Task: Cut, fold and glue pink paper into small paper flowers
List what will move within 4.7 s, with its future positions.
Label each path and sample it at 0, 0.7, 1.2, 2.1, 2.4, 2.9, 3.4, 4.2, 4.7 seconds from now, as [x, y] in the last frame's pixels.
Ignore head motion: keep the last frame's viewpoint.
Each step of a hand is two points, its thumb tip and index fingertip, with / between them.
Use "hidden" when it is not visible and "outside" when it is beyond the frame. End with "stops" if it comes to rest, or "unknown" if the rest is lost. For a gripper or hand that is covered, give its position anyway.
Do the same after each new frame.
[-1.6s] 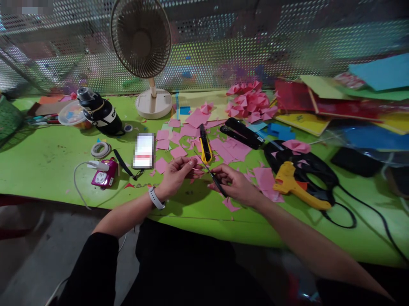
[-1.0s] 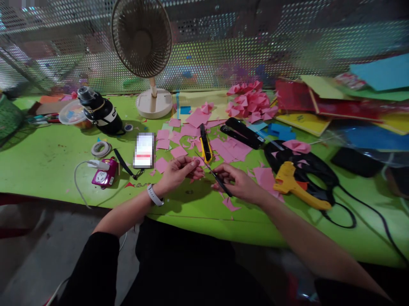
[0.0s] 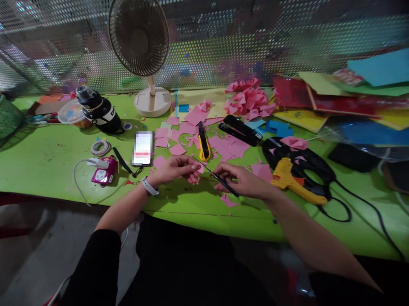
black-handled scissors: [220, 179] [220, 182] [223, 187] [231, 171] [235, 173] [227, 185] stops
pink paper petal: [199, 169] [197, 170] [196, 173] [193, 162] [192, 160] [194, 158] [197, 159] [195, 161] [181, 148]
small folded pink paper bud: hidden hidden hidden hidden hidden hidden [216, 166] [200, 168] [215, 177]
left hand: [202, 168]/[200, 171] [200, 170]/[199, 172] [198, 172]/[197, 174] [193, 161]/[192, 158] [193, 156]/[193, 154] [192, 156]/[196, 156] [193, 158]/[197, 159] [199, 164]/[197, 161] [190, 162]/[185, 160]
right hand: [211, 191]/[215, 180] [211, 192]/[213, 182] [213, 193]/[213, 184] [230, 161]/[232, 158] [233, 163]/[237, 160] [220, 162]/[220, 157] [216, 166]/[212, 166] [201, 163]/[201, 162] [215, 170]/[216, 171]

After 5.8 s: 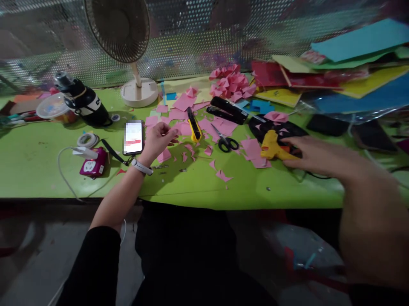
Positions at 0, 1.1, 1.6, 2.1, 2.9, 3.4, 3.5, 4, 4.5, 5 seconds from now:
pink paper petal: [181, 129] [182, 129] [187, 131] [186, 131] [175, 125] [180, 127] [179, 126] [177, 126] [161, 109] [168, 115]
yellow hot glue gun: [276, 149] [259, 115] [227, 131] hidden hidden [269, 141] stops
left hand: [179, 131]/[171, 133] [179, 131]/[178, 135] [184, 134]/[182, 139] [184, 134]/[180, 137] [176, 127]/[174, 129] [179, 129]/[176, 131] [178, 128]/[175, 130] [175, 127]/[172, 127] [159, 111]/[155, 107] [167, 118]/[163, 118]
right hand: [280, 160]/[278, 147] [243, 136]/[241, 131] [211, 146]/[214, 142] unknown

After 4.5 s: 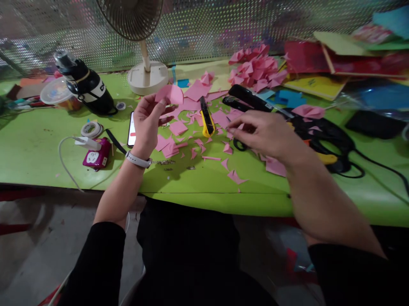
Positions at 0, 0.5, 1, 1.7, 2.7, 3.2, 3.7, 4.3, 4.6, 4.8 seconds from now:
pink paper petal: [170, 95] [178, 103] [189, 116] [189, 116] [194, 122] [196, 129] [204, 138] stops
small folded pink paper bud: [228, 149] [228, 149] [228, 149] [228, 149] [227, 145] [225, 138] [208, 141] stops
left hand: [168, 98]/[163, 93] [177, 106]/[172, 106] [184, 119]/[181, 117] [185, 119]/[181, 118] [191, 125]/[187, 125] [196, 129]/[191, 130] [205, 139]/[203, 139] [207, 143]/[209, 133] [208, 146]/[207, 134] [207, 146]/[206, 132]
right hand: [230, 131]/[225, 132] [261, 119]/[260, 119] [246, 137]/[250, 137] [259, 125]/[261, 126] [229, 145]/[223, 141] [227, 137]/[224, 137] [210, 139]/[202, 142] [208, 138]/[205, 138] [207, 139]/[205, 139] [206, 139]/[208, 133]

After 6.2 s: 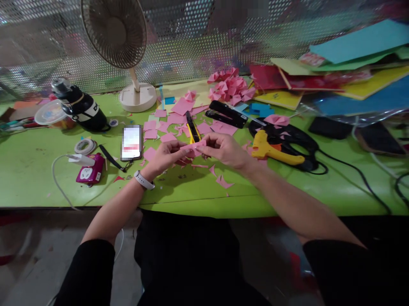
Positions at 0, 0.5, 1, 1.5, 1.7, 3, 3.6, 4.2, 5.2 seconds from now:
pink paper petal: [195, 149] [194, 149] [191, 151] [169, 130] [172, 130] [158, 120] [171, 128] [165, 128] [175, 139]
black stapler: [226, 114] [226, 114] [226, 114] [226, 114] [226, 114] [226, 114] [226, 114] [223, 110] [212, 170]
left hand: [193, 150]/[190, 149] [191, 148]/[187, 151] [188, 151]/[183, 154] [169, 130]/[165, 133] [171, 131]/[167, 134] [158, 122]/[156, 127] [170, 129]/[167, 132] [164, 129]/[162, 132] [174, 141]/[171, 143]
right hand: [194, 150]/[201, 150] [194, 148]/[201, 149] [193, 150]/[200, 152] [243, 108]/[249, 108] [286, 92]/[296, 92] [276, 129]/[272, 129] [300, 140]/[299, 139] [226, 112]/[229, 104] [220, 170]/[209, 163]

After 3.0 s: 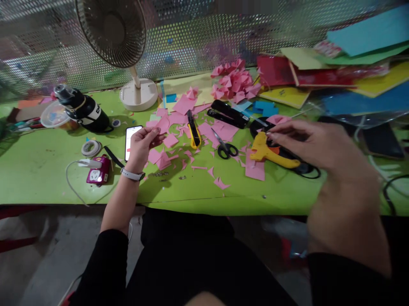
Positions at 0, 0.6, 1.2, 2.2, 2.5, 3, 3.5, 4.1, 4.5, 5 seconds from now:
pink paper petal: [160, 126] [173, 133] [167, 132] [176, 143] [186, 172] [196, 179] [196, 178] stops
black stapler: [228, 114] [228, 114] [225, 109] [211, 172] [213, 173] [214, 173] [208, 178] [208, 178] [208, 178] [208, 182]
left hand: [160, 129]/[158, 131] [172, 135]/[168, 137] [166, 133]/[165, 135] [175, 146]/[173, 147] [185, 172]/[182, 174] [194, 179]/[191, 178] [197, 178]/[191, 174] stops
right hand: [273, 137]/[271, 135] [297, 146]/[297, 143] [228, 112]/[231, 103] [218, 172]/[209, 165] [218, 174]/[209, 167] [216, 176]/[209, 166] [180, 151]/[177, 138] [180, 152]/[177, 132] [178, 151]/[176, 133] [182, 148]/[178, 135]

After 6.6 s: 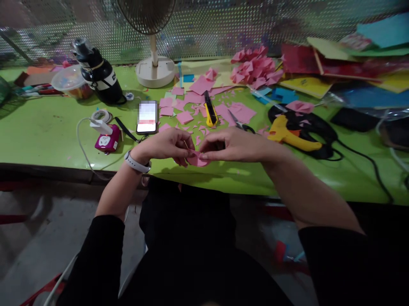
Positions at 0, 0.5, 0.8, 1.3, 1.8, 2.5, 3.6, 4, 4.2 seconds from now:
pink paper petal: [199, 158] [212, 139] [215, 142] [214, 147] [212, 141] [211, 140] [210, 150] stops
left hand: [198, 159]/[193, 155] [214, 143]/[206, 143] [221, 150]/[213, 152] [213, 152]/[204, 152] [210, 146]/[202, 148] [206, 145]/[201, 146] [206, 149]/[203, 149] stops
right hand: [199, 158]/[200, 158] [211, 142]/[216, 144] [216, 143]/[220, 146] [217, 148]/[221, 152] [217, 143]/[220, 148] [215, 146]/[217, 150] [204, 120]/[202, 117] [202, 123]/[197, 117] [202, 123]/[195, 117]

